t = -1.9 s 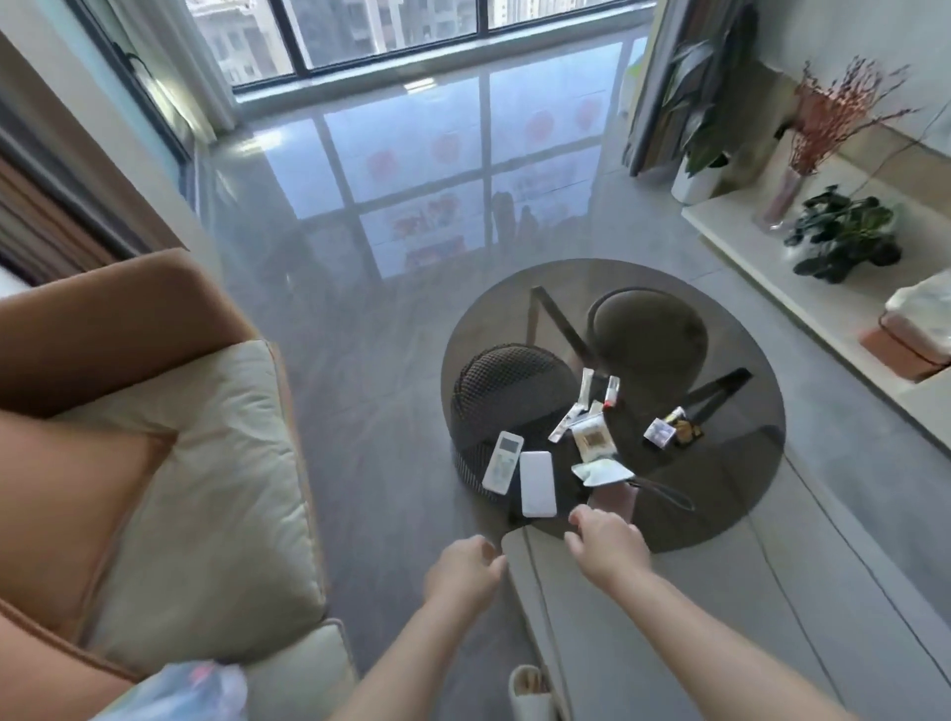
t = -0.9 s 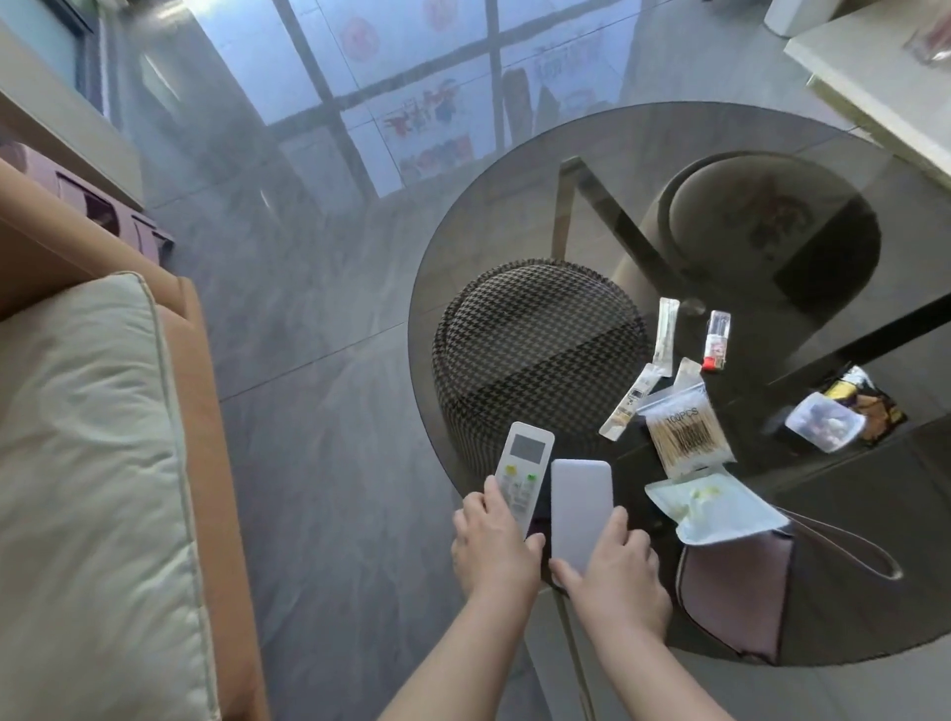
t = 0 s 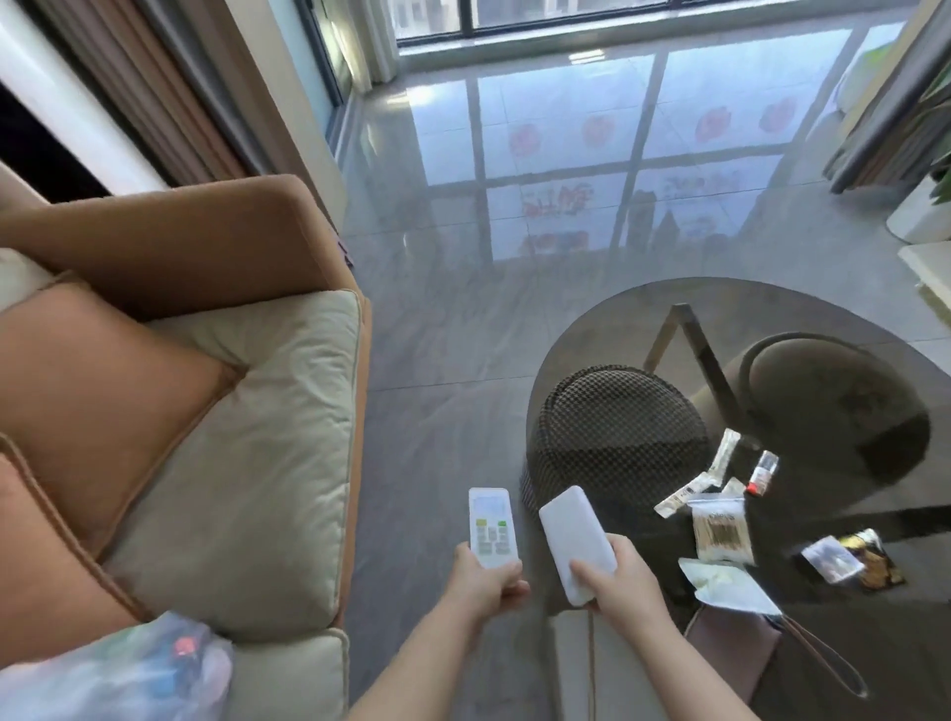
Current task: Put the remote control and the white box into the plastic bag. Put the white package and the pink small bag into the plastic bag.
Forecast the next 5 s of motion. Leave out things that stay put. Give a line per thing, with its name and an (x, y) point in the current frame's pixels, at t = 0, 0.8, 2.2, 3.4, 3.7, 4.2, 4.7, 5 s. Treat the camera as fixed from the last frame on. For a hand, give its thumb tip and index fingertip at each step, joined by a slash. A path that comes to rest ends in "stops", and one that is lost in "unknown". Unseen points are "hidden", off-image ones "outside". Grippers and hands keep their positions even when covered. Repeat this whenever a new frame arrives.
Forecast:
white remote control: (493, 532) outside outside outside outside hidden hidden hidden
flat white box: (576, 544) outside hidden outside outside hidden hidden hidden
left hand: (517, 568)/(499, 552) outside outside outside outside outside (729, 696)/(724, 720) (720, 596)/(718, 600)
right hand: (575, 565)/(584, 544) outside outside outside outside outside outside (762, 667)/(793, 662)

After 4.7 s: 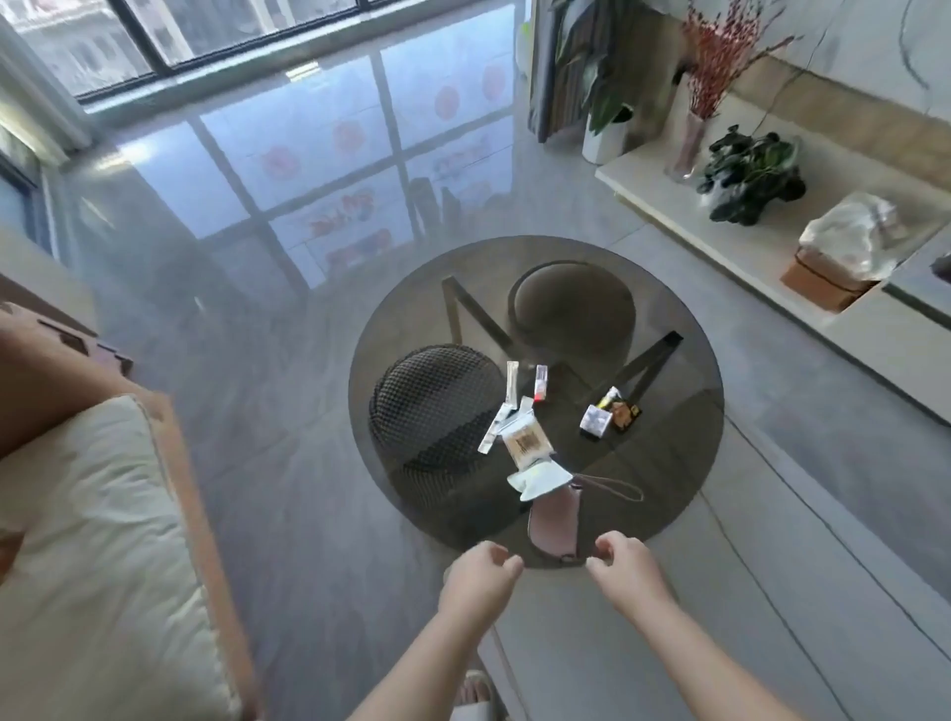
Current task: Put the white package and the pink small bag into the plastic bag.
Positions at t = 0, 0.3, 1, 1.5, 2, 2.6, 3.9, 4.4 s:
flat white packet: (541, 479) (541, 479) (530, 497) (536, 459) (521, 482) (365, 625) outside outside
clear bag of cotton swabs: (525, 439) (525, 439) (525, 439) (523, 427) (504, 452) (336, 581) hidden hidden
small pink zip purse: (554, 520) (554, 520) (585, 521) (583, 496) (576, 519) (443, 593) outside outside
left hand: (519, 558)/(518, 576) (524, 490)/(523, 493) (530, 489)/(512, 496) (540, 450)/(512, 446) (524, 472)/(511, 471) (370, 607)/(353, 591) outside outside
right hand: (590, 557)/(593, 543) (568, 521)/(589, 505) (596, 513)/(610, 496) (592, 492)/(617, 460) (584, 515)/(601, 507) (445, 587)/(455, 555) outside outside

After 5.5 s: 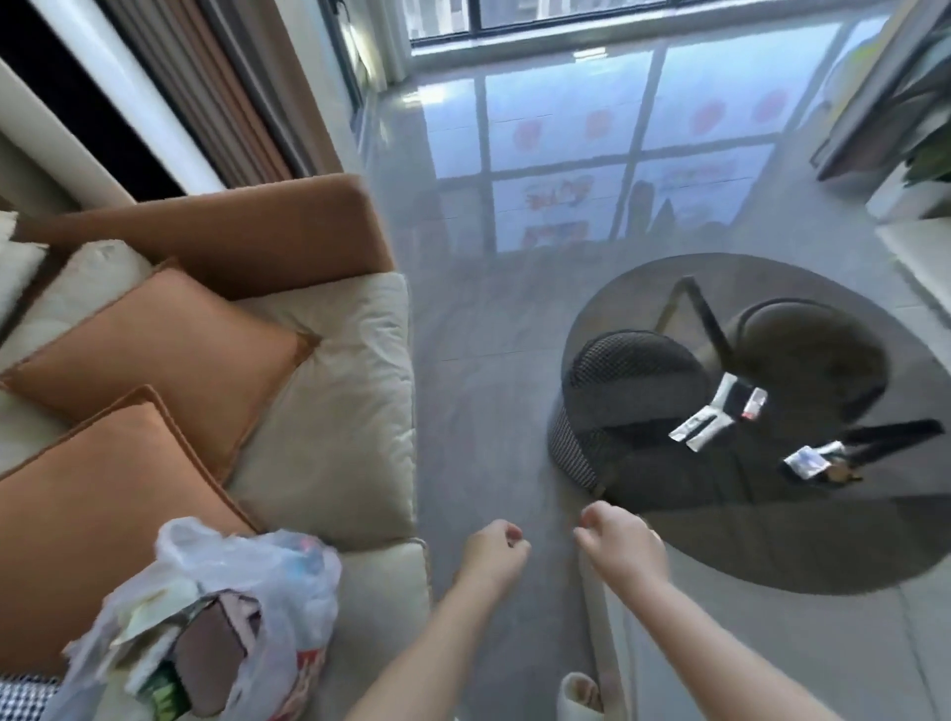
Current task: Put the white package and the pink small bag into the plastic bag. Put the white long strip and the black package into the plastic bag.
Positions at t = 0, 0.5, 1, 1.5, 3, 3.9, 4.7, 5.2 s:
bunch of long white stick sachets: (707, 418) (707, 418) (707, 418) (712, 414) (717, 386) (755, 409) (710, 439) (687, 464)
small red and white sachet: (755, 403) (755, 403) (755, 403) (755, 403) (755, 403) hidden (724, 429) (700, 455)
small white plastic cup pack: (807, 462) (807, 462) (807, 462) (793, 455) (776, 470) (772, 470) (783, 466) (744, 517)
black snack packet: (838, 464) (838, 464) (838, 464) (838, 464) (838, 464) (838, 464) (815, 461) (775, 515)
left hand: (523, 538)/(520, 532) (703, 493)/(686, 481) (710, 446)/(699, 442) (704, 419)/(695, 413) (730, 395)/(706, 382) (757, 416)/(740, 413) (723, 446)/(727, 442) (699, 475)/(704, 470)
right hand: (579, 520)/(581, 514) (792, 505)/(791, 500) (795, 483)/(806, 473) (780, 450)/(801, 429) (776, 459)/(793, 455) (769, 458)/(793, 450) (769, 456)/(793, 451) (738, 514)/(751, 508)

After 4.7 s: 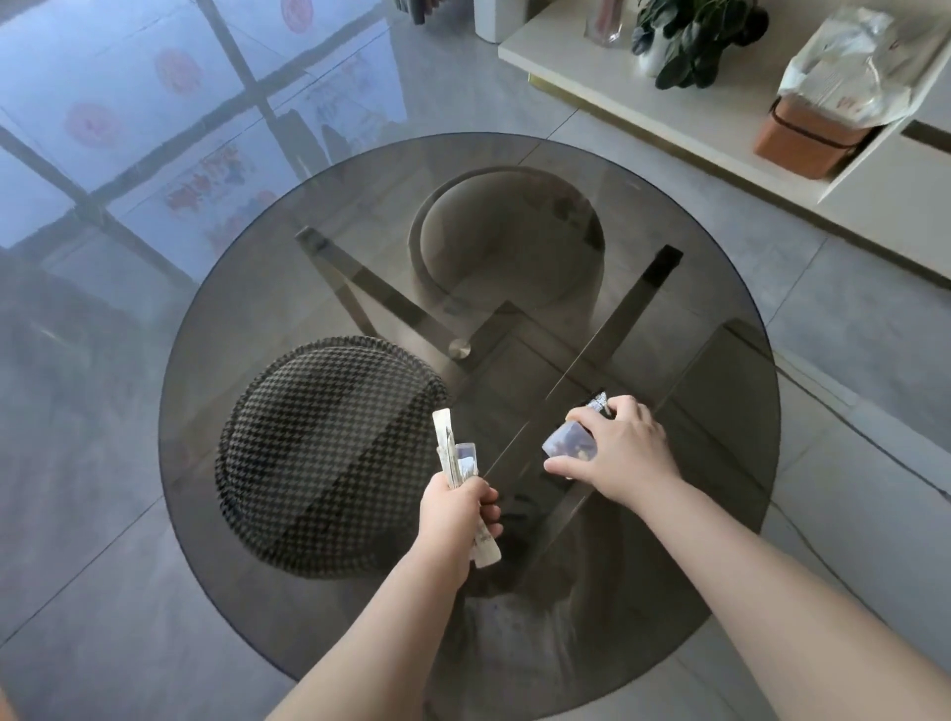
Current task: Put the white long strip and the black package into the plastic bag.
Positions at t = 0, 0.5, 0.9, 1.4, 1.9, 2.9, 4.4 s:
bunch of long white stick sachets: (462, 485) (436, 648) outside hidden hidden hidden hidden
small red and white sachet: (467, 462) (450, 572) outside hidden hidden hidden hidden
small white plastic cup pack: (571, 442) (574, 581) outside hidden hidden hidden hidden
black snack packet: (599, 407) (605, 538) outside hidden hidden hidden hidden
left hand: (482, 491)/(483, 479) (470, 607)/(471, 593) outside unknown
right hand: (545, 455)/(568, 412) (562, 596)/(572, 554) outside unknown

